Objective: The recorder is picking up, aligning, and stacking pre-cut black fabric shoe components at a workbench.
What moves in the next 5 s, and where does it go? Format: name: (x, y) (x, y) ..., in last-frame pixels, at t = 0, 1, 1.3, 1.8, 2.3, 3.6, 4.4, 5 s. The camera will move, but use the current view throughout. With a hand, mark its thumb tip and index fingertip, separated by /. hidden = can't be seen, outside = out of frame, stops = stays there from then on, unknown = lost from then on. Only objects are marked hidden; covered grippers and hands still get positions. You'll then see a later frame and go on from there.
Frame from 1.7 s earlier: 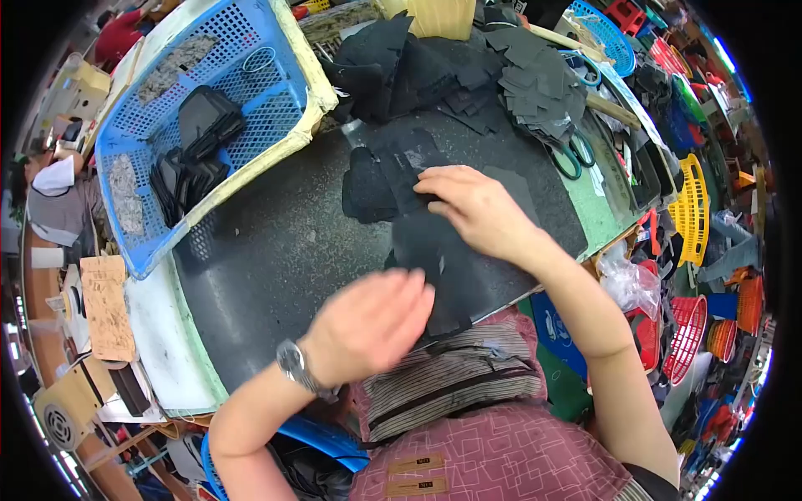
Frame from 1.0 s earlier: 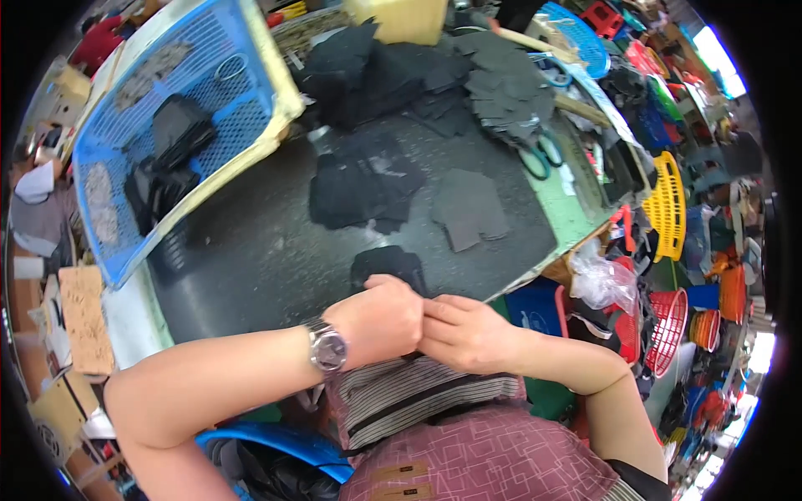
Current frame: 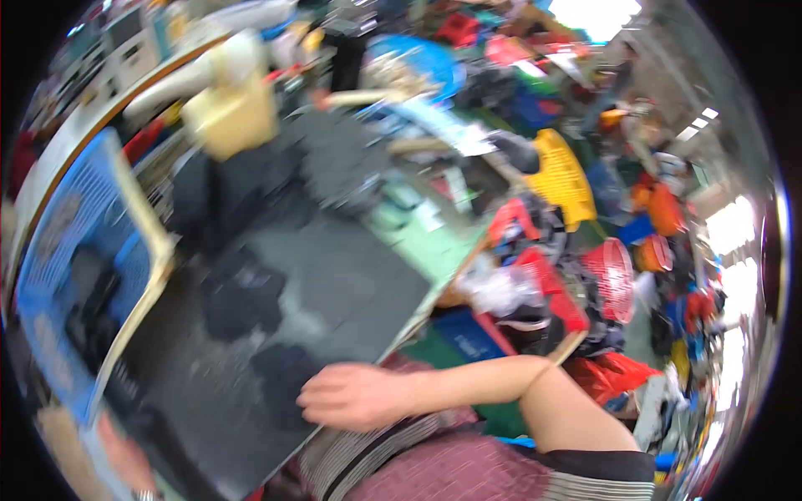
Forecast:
grey notched fabric piece: (320, 298) (340, 293) (352, 282) (283, 393) (289, 392) hidden hidden hidden
grey notched fabric piece: hidden hidden hidden (341, 283) (341, 283) (356, 286) (310, 383) (311, 382)
left hand: (120, 438)/(103, 415) (312, 295)/(313, 259) (318, 277)/(334, 253) (293, 406)/(259, 361) (274, 359)/(262, 338) (287, 347)/(276, 322) (290, 394)/(277, 363) (234, 308)/(235, 291)
right hand: (332, 423)/(313, 410) (340, 272)/(344, 251) (384, 243)/(390, 237) (318, 380)/(306, 337) (323, 374)/(309, 337) (367, 272)/(355, 256) (321, 368)/(285, 324) (289, 308)/(280, 294)

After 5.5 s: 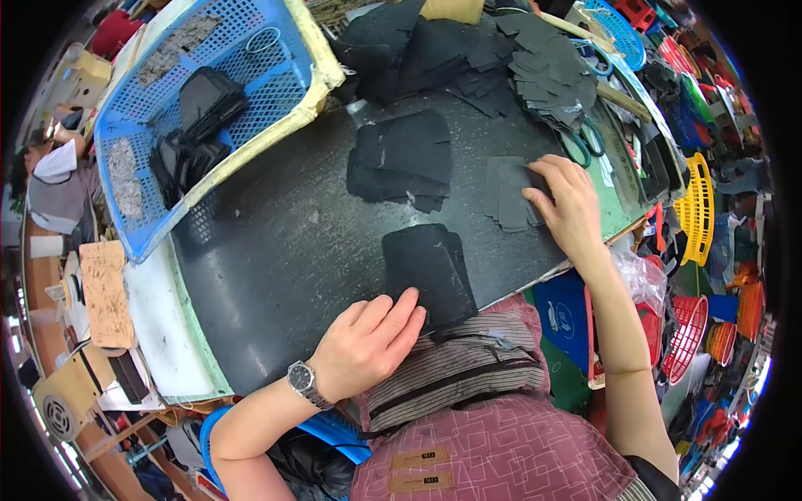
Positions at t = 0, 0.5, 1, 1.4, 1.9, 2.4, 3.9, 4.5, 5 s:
black fabric piece: (426, 273) (423, 298) (423, 298) (423, 298) (423, 298) (423, 298) (423, 298) hidden hidden
grey notched fabric piece: (520, 194) (531, 195) (524, 233) (496, 232) (467, 351) (450, 351) (429, 291) (438, 285) hidden
black fabric piece: (407, 150) (407, 150) (407, 150) (407, 150) (407, 150) (407, 150) (407, 150) (427, 163) (431, 285)
grey notched fabric piece: hidden hidden hidden hidden (542, 203) (542, 203) (542, 203) (542, 203) (527, 223)
left hand: (399, 337)/(419, 314) (503, 184)/(521, 175) (523, 206)/(529, 201) (495, 193)/(496, 202) (393, 265)/(393, 249) (399, 314)/(394, 288) (410, 268)/(409, 240) (396, 231)/(410, 201) (387, 293)/(399, 273)
right hand: (530, 194)/(538, 168) (540, 204)/(543, 193) (535, 211)/(537, 184) (525, 235)/(520, 230) (480, 328)/(483, 314) (455, 341)/(456, 328) (456, 279)/(463, 246) (441, 206)/(433, 180) (554, 216)/(556, 207)

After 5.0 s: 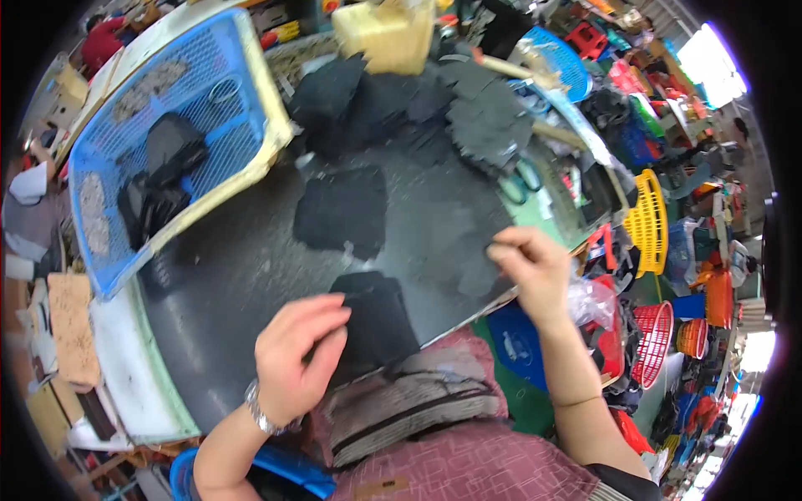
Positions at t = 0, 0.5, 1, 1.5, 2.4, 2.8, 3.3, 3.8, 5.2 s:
grey notched fabric piece: (464, 261) (378, 324) (377, 323) hidden hidden hidden hidden hidden hidden
black fabric piece: (345, 210) (345, 210) (364, 193) (378, 308) (363, 282) (363, 282) (363, 282) (363, 282) hidden
grey notched fabric piece: hidden (448, 234) (448, 234) (459, 235) (476, 235) (390, 325) (379, 322) (376, 320) hidden
stack of paired black and grey pieces: hidden hidden hidden hidden hidden hidden hidden (370, 318) (380, 353)
left hand: (334, 332)/(343, 314) (348, 331)/(310, 276) (377, 211)/(360, 200) (346, 351)/(356, 336) (422, 223)/(451, 207) (373, 338)/(355, 276) (359, 345)/(335, 295) (360, 370)/(376, 341) (395, 372)/(377, 293)
right hand: (488, 252)/(489, 243) (391, 311)/(385, 273) (400, 285)/(406, 266) (402, 227)/(395, 210) (507, 234)/(513, 227) (411, 306)/(401, 260) (388, 304)/(375, 245) (405, 266)/(406, 257) (381, 350)/(377, 325)

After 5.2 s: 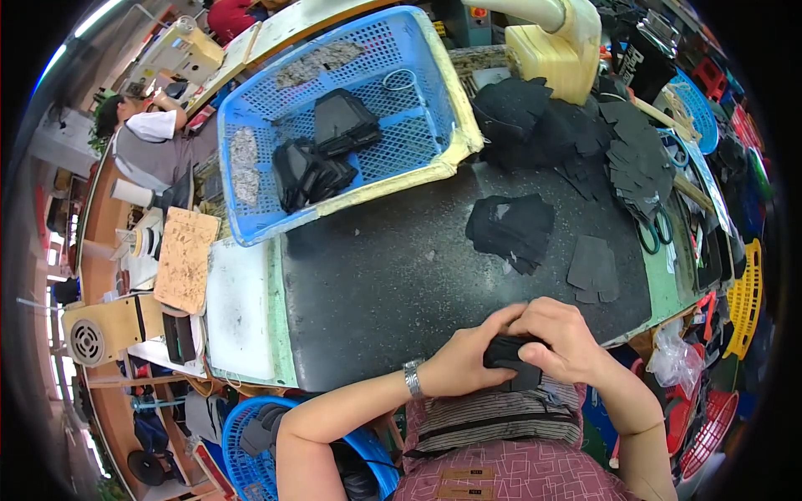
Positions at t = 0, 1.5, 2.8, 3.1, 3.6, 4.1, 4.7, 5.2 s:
stack of paired black and grey pieces: (514, 358) (394, 140) (416, 146) (409, 142) (402, 141) stops
black fabric piece: (511, 228) (512, 324) (517, 293) stops
grey notched fabric piece: hidden (590, 273) (604, 259) (621, 257) (517, 341) (513, 330) stops
black fabric piece: hidden (510, 225) (510, 225) (510, 225) (510, 225) (510, 225) (518, 223) (519, 241)
left hand: (512, 380)/(520, 305) (476, 365)/(496, 351) (419, 126)/(415, 125) (413, 140)/(411, 148) (492, 345)/(487, 286) (490, 336)/(482, 283) (522, 250)/(519, 235) (504, 250)/(504, 242)
right hand: (516, 355)/(514, 334) (582, 249)/(585, 216) (607, 267)/(612, 254) (624, 269)/(616, 255) (532, 331)/(526, 305) (530, 326)/(531, 283) (541, 301)/(545, 271) (572, 241)/(567, 225)

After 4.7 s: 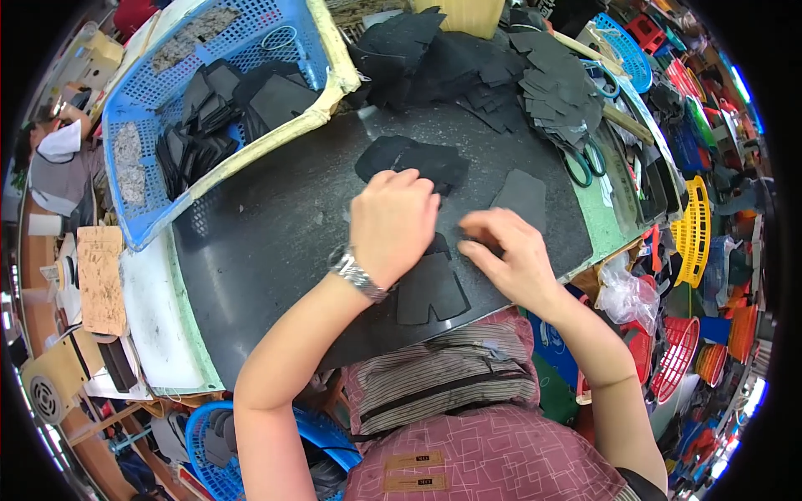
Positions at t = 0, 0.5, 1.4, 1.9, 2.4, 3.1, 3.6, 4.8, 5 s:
black fabric piece: (420, 167) (424, 187) (431, 299) (431, 299) (431, 299) (431, 299) hidden hidden hidden
grey notched fabric piece: (521, 198) (523, 200) (526, 202) (512, 268) (429, 293) (429, 290) hidden hidden hidden
black fabric piece: hidden hidden (414, 173) (414, 173) (414, 173) (430, 158) (431, 278) (428, 247) hidden
grey notched fabric piece: hidden hidden hidden (523, 198) (523, 198) (523, 198) (521, 203) (427, 296) (427, 296)
left hand: (429, 196)/(423, 181) (406, 199)/(405, 190) (509, 194)/(529, 164) (493, 222)/(498, 174) (406, 289)/(384, 228) (417, 188)/(418, 175) (407, 339)/(414, 314) (404, 250)/(398, 198) (466, 193)/(469, 156)
right hand: (460, 251)/(460, 216) (487, 180)/(479, 162) (523, 211)/(539, 179) (522, 238)/(535, 211) (445, 289)/(446, 224) (441, 233)/(435, 207) (530, 197)/(538, 173) (508, 173)/(515, 135) (539, 108)/(555, 55)

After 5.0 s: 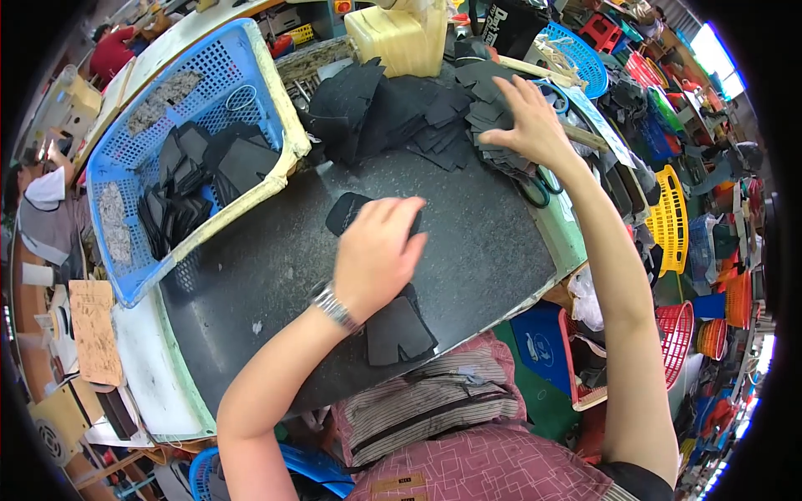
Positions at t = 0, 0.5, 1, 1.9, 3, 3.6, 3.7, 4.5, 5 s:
bunch of grey fabric pieces: (495, 113) (508, 117) (500, 117) (514, 136) (474, 215) stops
grey notched fabric piece: hidden hidden hidden hidden (421, 298) (384, 335) (373, 301) (395, 330) (391, 341)
black fabric piece: (347, 213) (347, 213) (347, 213) (347, 213) (347, 213) (369, 222) (373, 220) (382, 292) (382, 292)
left hand: (417, 237)/(416, 201) (476, 126)/(479, 97) (475, 91)/(482, 71) (512, 123)/(513, 115) (382, 259)/(376, 233) (381, 249)/(376, 242) (358, 231)/(358, 223) (370, 346)/(340, 296) (393, 265)/(389, 248)
right hand: (485, 139)/(496, 83) (518, 128)/(530, 93) (505, 124)/(524, 97) (529, 172)/(530, 139) (436, 291)/(447, 304) (394, 322)/(388, 310) (385, 284)/(394, 278) (416, 327)/(407, 280) (409, 322)/(408, 310)

